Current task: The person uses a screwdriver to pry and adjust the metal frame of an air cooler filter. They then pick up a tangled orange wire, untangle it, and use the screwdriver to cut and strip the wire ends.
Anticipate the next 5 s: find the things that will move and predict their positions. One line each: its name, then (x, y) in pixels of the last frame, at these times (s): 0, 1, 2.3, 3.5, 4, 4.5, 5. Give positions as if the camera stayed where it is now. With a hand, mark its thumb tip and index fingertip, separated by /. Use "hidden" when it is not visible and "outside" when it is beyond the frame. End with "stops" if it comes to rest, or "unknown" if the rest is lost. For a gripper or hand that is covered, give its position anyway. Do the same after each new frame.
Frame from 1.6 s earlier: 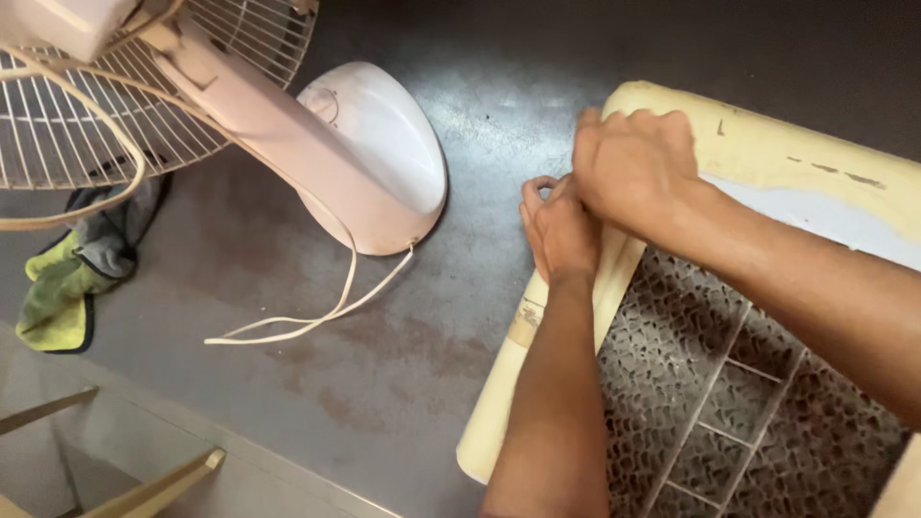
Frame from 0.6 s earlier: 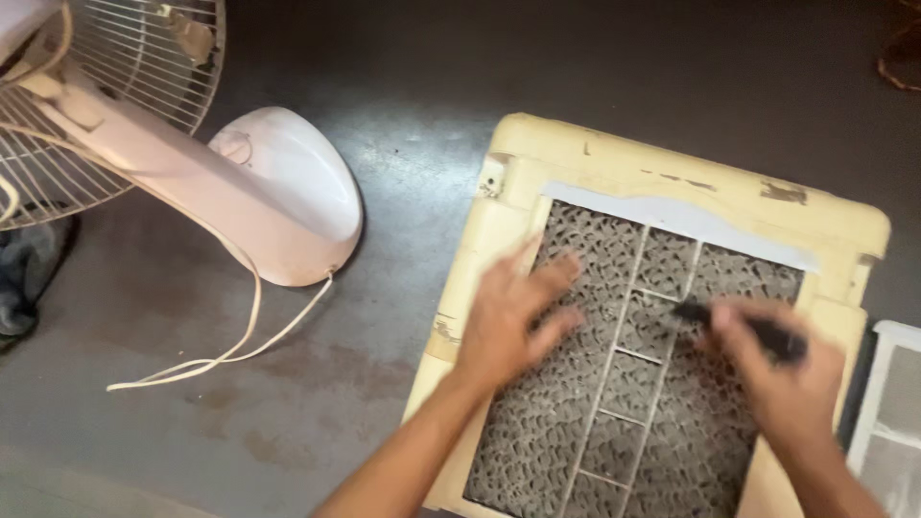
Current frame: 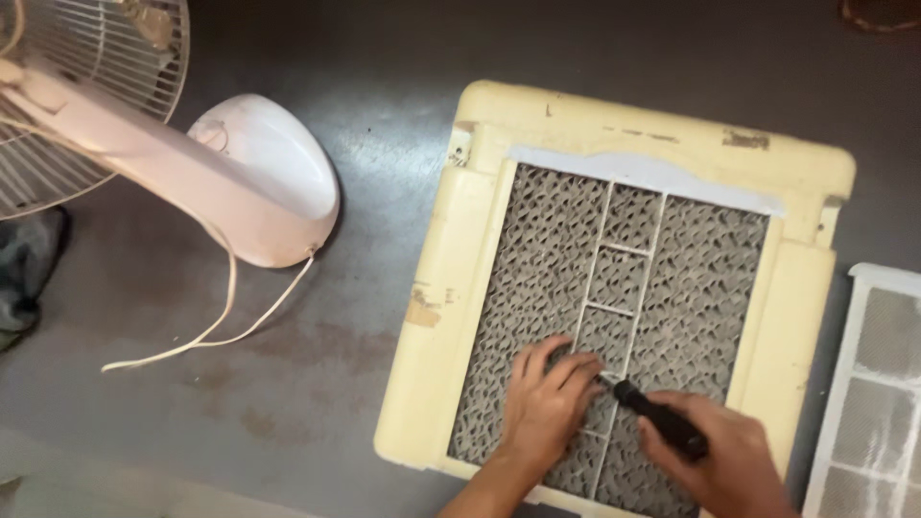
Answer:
black-handled screwdriver: (651, 411) (638, 408) (619, 418) (623, 411) (623, 419) (638, 473) (622, 486)
left hand: (600, 388)/(597, 365) (586, 394)/(604, 375) (583, 403)/(603, 384) (586, 402)/(610, 383) (584, 402)/(608, 387) (584, 450)/(591, 416) (577, 461)/(589, 443)
right hand: (645, 429)/(660, 397) (629, 430)/(643, 393) (609, 433)/(625, 404) (621, 443)/(639, 423) (622, 444)/(637, 424) (651, 510)/(643, 466) outside/(618, 469)

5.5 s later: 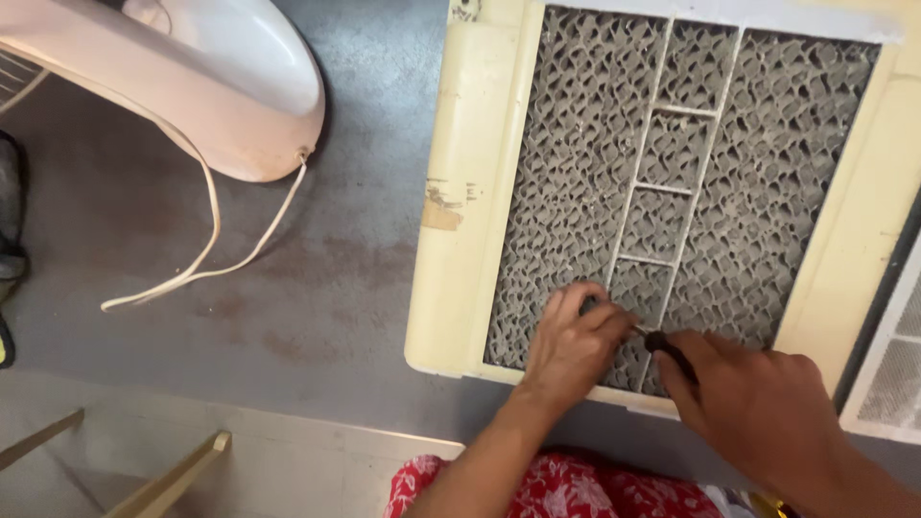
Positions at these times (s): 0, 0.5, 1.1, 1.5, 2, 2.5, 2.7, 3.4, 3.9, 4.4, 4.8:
black-handled screwdriver: (666, 350) (670, 359) (663, 358) (676, 368) (722, 352) (706, 347) (715, 335) (736, 367) (728, 432) (737, 420) (758, 420)
left hand: (620, 334)/(633, 318) (625, 342)/(635, 329) (616, 336)/(630, 319) (618, 344)/(632, 326) (657, 338)/(661, 302) (652, 317)/(663, 302) (650, 316)/(664, 304) (648, 325)/(663, 314) (695, 407)/(700, 388) (695, 384)/(705, 373) (689, 380)/(698, 368)
right hand: (670, 368)/(683, 355) (668, 371)/(686, 353) (668, 385)/(681, 362) (673, 385)/(688, 354) (726, 377)/(740, 350) (707, 369)/(727, 345) (718, 361)/(746, 331) (716, 373)/(743, 356) (728, 460)/(737, 418) (728, 448)/(747, 415) (742, 435)/(786, 406)

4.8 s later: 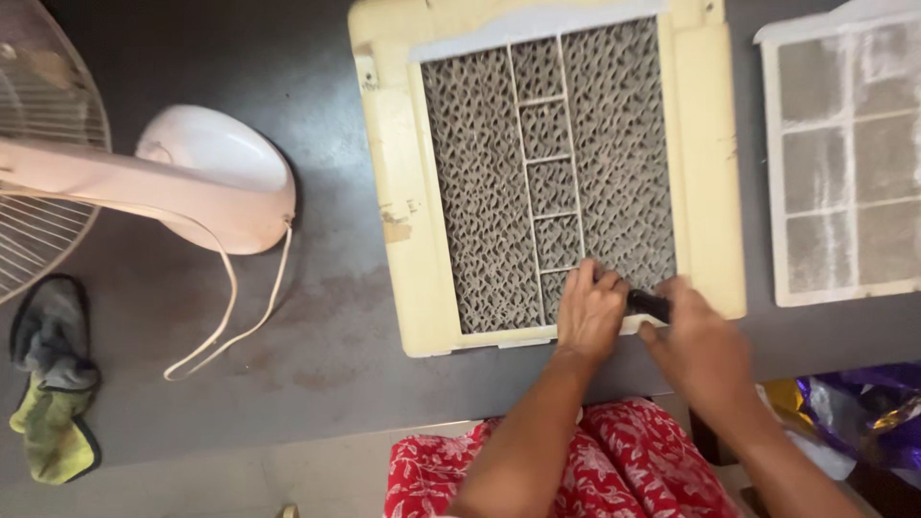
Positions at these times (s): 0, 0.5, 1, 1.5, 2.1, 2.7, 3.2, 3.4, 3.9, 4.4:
black-handled screwdriver: (648, 304) (622, 302) (607, 315) (612, 310) (612, 316) (582, 287) (455, 259) (453, 261) (448, 267) (455, 276)
left hand: (616, 300)/(622, 290) (599, 301)/(606, 284) (588, 314)/(602, 289) (598, 322)/(616, 296) (582, 279)/(596, 287) (492, 266)/(493, 257) (457, 295)/(436, 236) (445, 269)/(451, 243) (452, 282)/(447, 251) (448, 284)/(456, 260)
right hand: (640, 318)/(663, 287) (628, 319)/(638, 300) (603, 329)/(623, 314) (608, 291)/(610, 314) (607, 330)/(608, 303) (595, 306)/(599, 285) (482, 278)/(462, 259) (463, 274)/(459, 265) (460, 251)/(469, 257) (466, 288)/(476, 281)

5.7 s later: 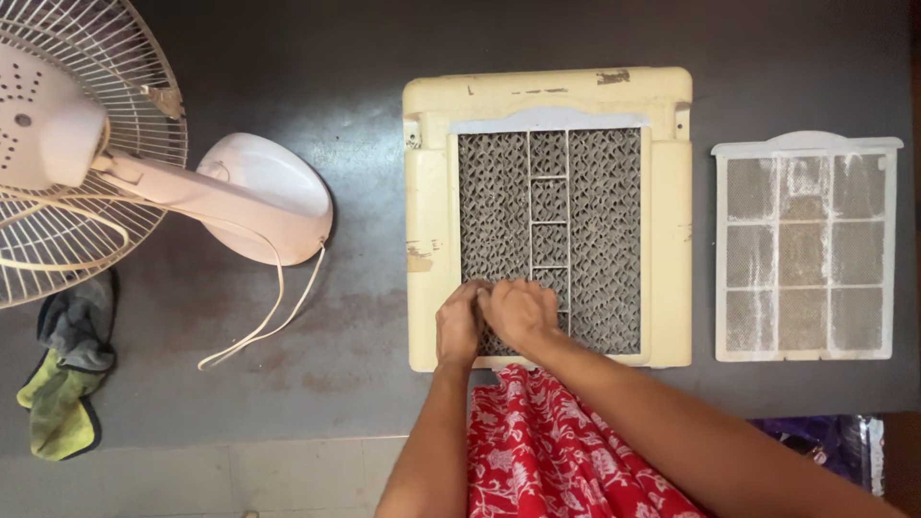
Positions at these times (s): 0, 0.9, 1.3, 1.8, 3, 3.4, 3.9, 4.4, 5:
black-handled screwdriver: (484, 294) (476, 291) (470, 294) hidden (471, 286) (505, 277) (575, 269) (555, 253) (563, 260)
left hand: (477, 300)/(486, 283) (470, 297)/(478, 278) (464, 301)/(474, 279) (462, 297)/(471, 280) (468, 303)/(467, 273) (477, 294)/(484, 266) (556, 282)/(556, 262) (547, 271)/(548, 254) (550, 270)/(563, 254)
right hand: (484, 297)/(498, 302) (477, 295)/(489, 304) (488, 313)/(487, 305) (476, 305)/(477, 303) (474, 311)/(464, 287) (510, 285)/(522, 280) (579, 284)/(581, 262) (559, 264)/(572, 255) (572, 268)/(584, 254)

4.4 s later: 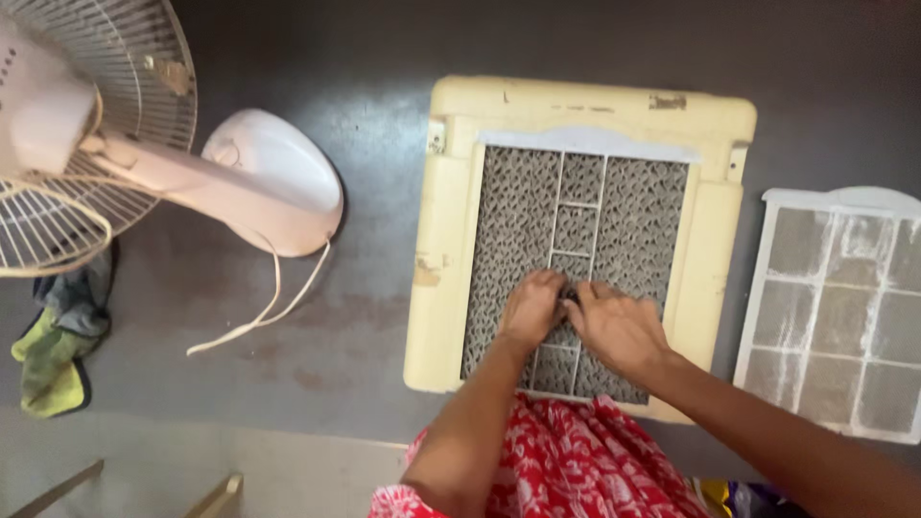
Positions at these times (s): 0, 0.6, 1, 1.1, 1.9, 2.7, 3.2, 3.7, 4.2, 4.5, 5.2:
black-handled screwdriver: (571, 294) (579, 304) (578, 302) (579, 303) (579, 300) (578, 303) (578, 302) (563, 309) (649, 300) (668, 309) (670, 315)
left hand: (561, 308)/(564, 290) (563, 308)/(580, 293) (565, 311)/(578, 288) (564, 307)/(579, 290) (566, 306)/(578, 283) (566, 302)/(580, 284) (562, 303)/(578, 282) (556, 308)/(569, 289) (611, 306)/(625, 276) (641, 325)/(647, 295) (643, 317)/(664, 297)
right hand: (574, 307)/(590, 297) (587, 315)/(601, 300) (577, 310)/(600, 313) (574, 311)/(596, 319) (584, 307)/(601, 306) (580, 319)/(593, 300) (573, 311)/(598, 306) (587, 332)/(578, 299) (650, 315)/(659, 296) (661, 312)/(689, 323) (664, 330)/(686, 320)

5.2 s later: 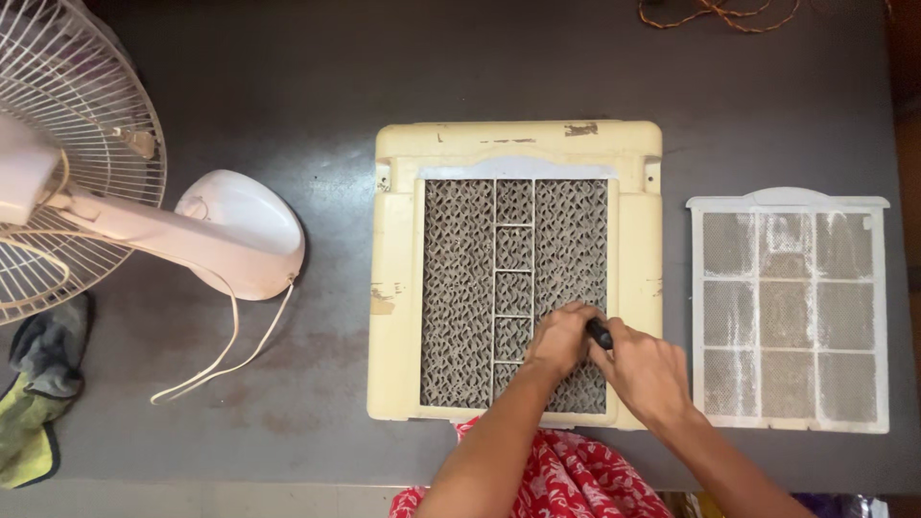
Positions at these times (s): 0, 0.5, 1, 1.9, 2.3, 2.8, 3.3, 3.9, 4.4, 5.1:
black-handled screwdriver: (599, 332) (592, 337) (594, 340) (599, 329) (597, 336) (618, 398) (609, 403) (596, 416) (608, 405) (614, 391)
left hand: (581, 339)/(597, 318) (576, 332)/(591, 319) (573, 335)/(584, 322) (580, 334)/(583, 321) (577, 331)/(586, 318) (577, 389)/(577, 372) (555, 393)/(557, 372) (522, 394)/(538, 376) (528, 389)/(537, 375) (540, 381)/(547, 370)
right hand: (594, 347)/(614, 337) (592, 353)/(591, 318) (602, 355)/(600, 332) (604, 339)/(616, 325) (604, 350)/(606, 329) (621, 413)/(625, 391) (614, 421)/(616, 398) (599, 427)/(606, 413) (609, 414)/(613, 395) (625, 396)/(625, 380)

